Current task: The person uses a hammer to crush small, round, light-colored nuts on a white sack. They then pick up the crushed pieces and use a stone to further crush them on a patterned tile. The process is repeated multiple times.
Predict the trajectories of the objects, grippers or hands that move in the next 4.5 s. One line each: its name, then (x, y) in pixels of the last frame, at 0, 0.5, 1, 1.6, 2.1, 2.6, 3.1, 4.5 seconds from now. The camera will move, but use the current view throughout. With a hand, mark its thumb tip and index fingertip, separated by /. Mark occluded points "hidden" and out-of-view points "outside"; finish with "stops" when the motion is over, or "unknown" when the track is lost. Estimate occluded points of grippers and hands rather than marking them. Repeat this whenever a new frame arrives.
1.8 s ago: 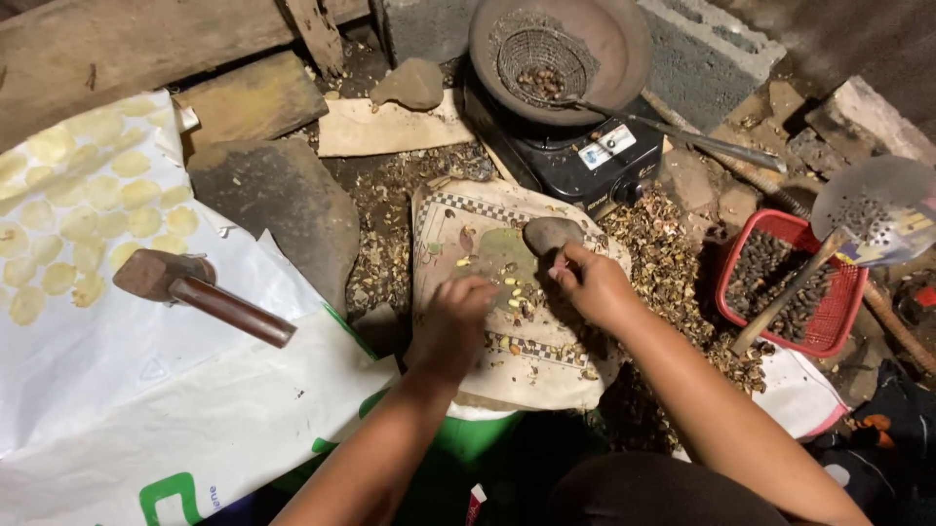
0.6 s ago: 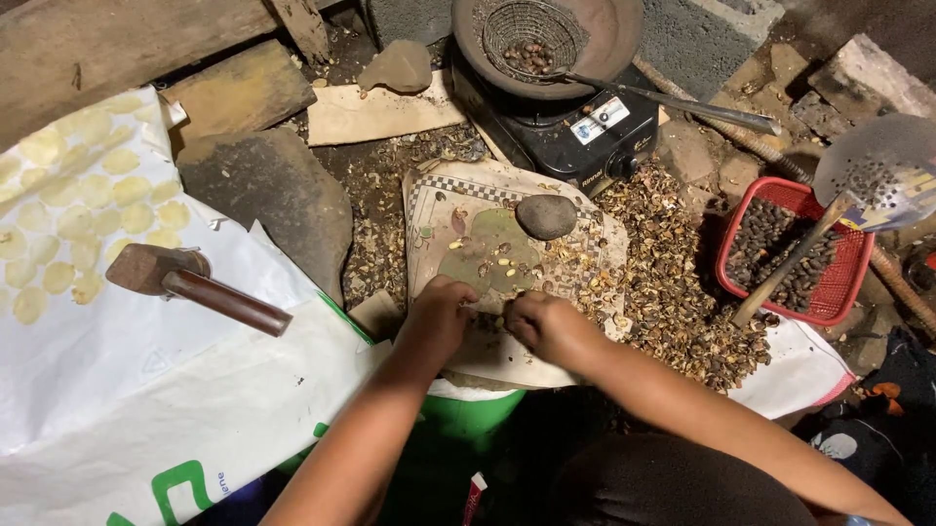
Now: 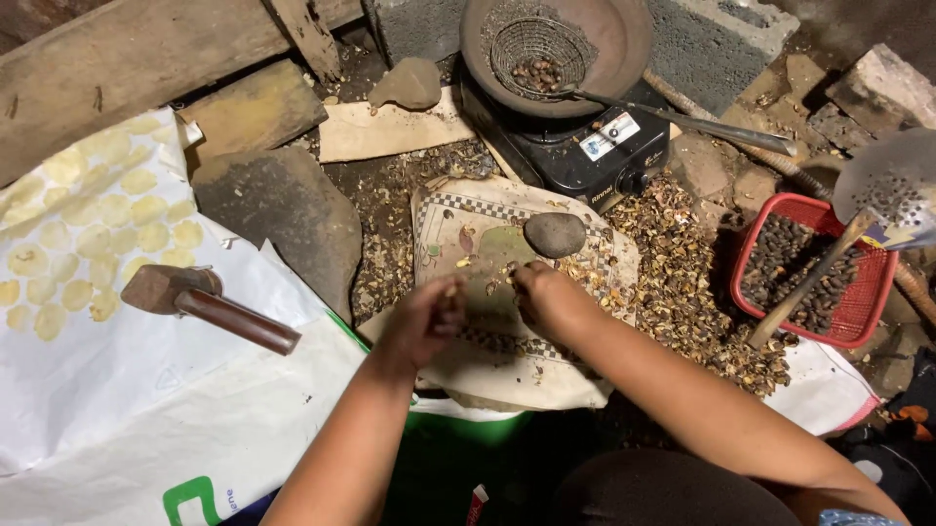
left hand: (452, 278)/(463, 279) (463, 277)/(462, 272) (480, 286)/(491, 290) (509, 304)/(513, 292) (536, 314)/(531, 307) (506, 306)/(512, 294) (445, 283)/(441, 281) (452, 289)/(459, 279)
right hand: (521, 300)/(519, 289) (510, 289)/(510, 282) (545, 321)/(542, 311) (555, 302)/(547, 300) (534, 289)/(539, 318) (529, 284)/(542, 314) (508, 305)/(512, 297) (500, 284)/(501, 274)

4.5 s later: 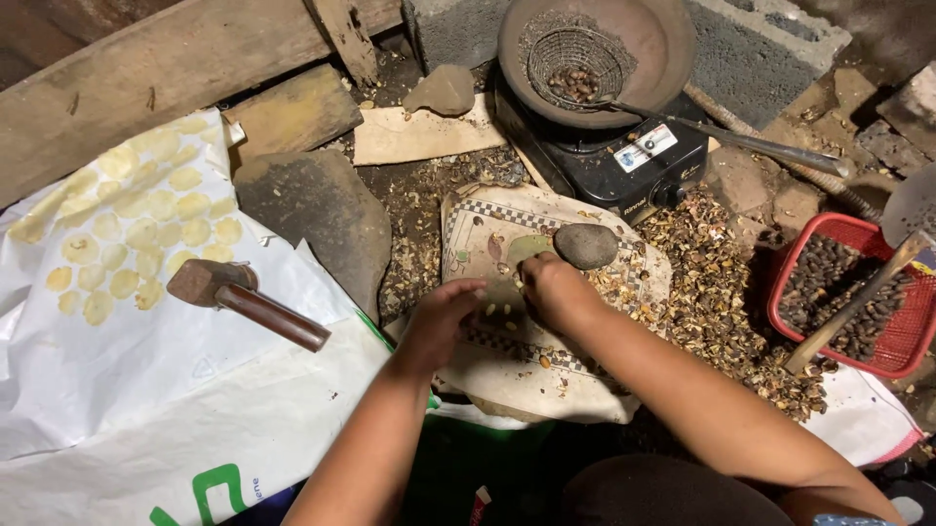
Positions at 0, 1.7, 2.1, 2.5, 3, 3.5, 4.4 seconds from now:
hammer with brown handle: (234, 295) (234, 295) (234, 295) (234, 295) (234, 295) (256, 289) (264, 239)
handful of pale yellow shelled nuts: (499, 308) hidden (480, 304) (488, 322) (92, 313) hidden hidden
left hand: (479, 294)/(486, 284) (479, 296)/(486, 296) (471, 287)/(489, 278) (484, 290)/(509, 280) (118, 268)/(157, 255) (185, 306)/(189, 298) (246, 272)/(243, 268)
right hand: (527, 291)/(528, 280) (525, 320)/(517, 316) (498, 319)/(493, 302) (541, 287)/(535, 280) (386, 290)/(381, 282) (247, 313)/(279, 282) (251, 254)/(296, 223)

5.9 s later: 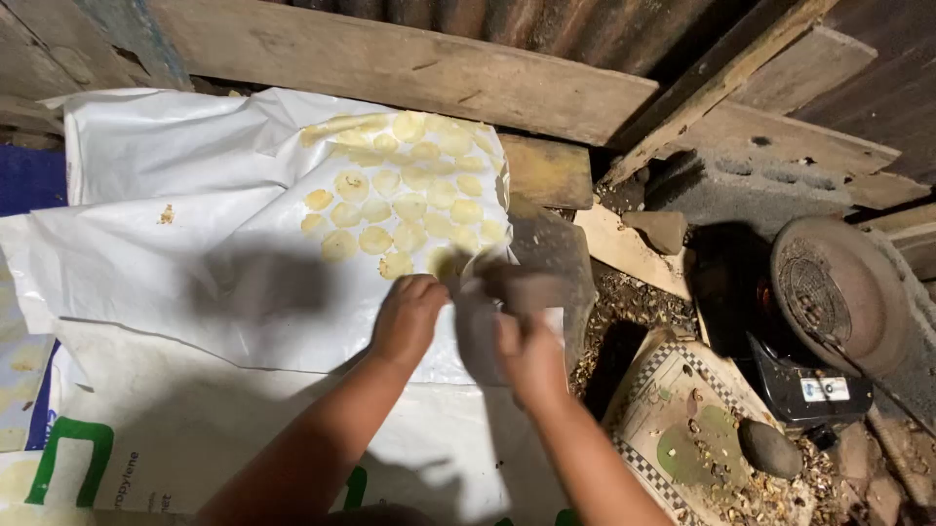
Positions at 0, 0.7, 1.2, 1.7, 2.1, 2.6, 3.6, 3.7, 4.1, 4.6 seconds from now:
hammer with brown handle: (518, 298) (501, 305) (517, 270) (579, 225) (469, 277) (471, 297) (562, 192) (540, 227) (446, 285) (437, 286)
left hand: (441, 297)/(446, 294) (443, 294)/(445, 287) (421, 306)/(419, 295) (437, 286)/(433, 283) (403, 300)/(413, 287) (411, 298)/(417, 290) (405, 292)/(404, 275) (410, 294)/(403, 262) (369, 318)/(379, 306) (363, 287)/(369, 268)
right hand: (509, 314)/(525, 323) (509, 320)/(519, 326) (494, 296)/(526, 290) (539, 259)/(536, 285) (462, 310)/(491, 299) (480, 322)/(491, 314) (513, 251)/(501, 276) (491, 283)/(488, 272) (438, 306)/(460, 305) (431, 322)/(459, 307)

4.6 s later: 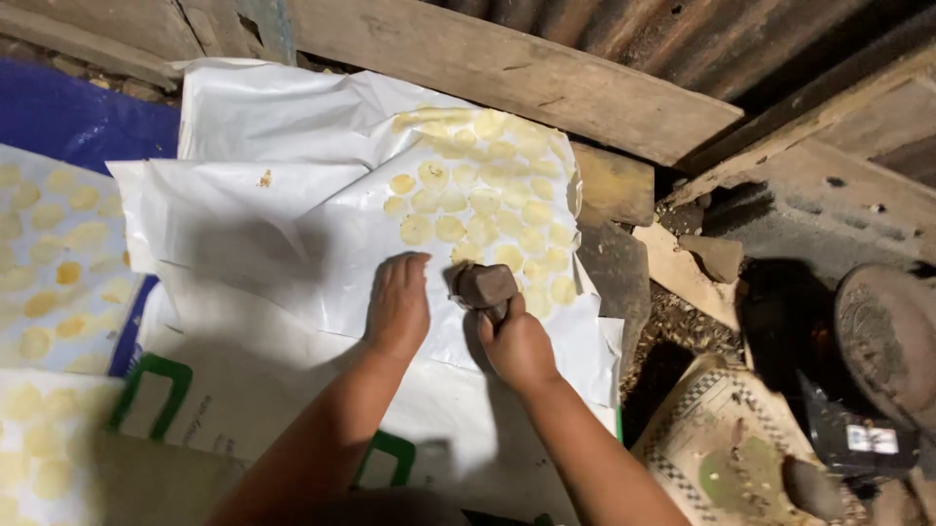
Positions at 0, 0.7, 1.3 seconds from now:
hammer with brown handle: (487, 291) (486, 273) (442, 284)
left hand: (423, 282)/(432, 264) (410, 288)/(425, 269) (374, 297)/(374, 274)
right hand: (483, 325)/(509, 314) (488, 305)/(511, 297) (724, 403)/(738, 395)

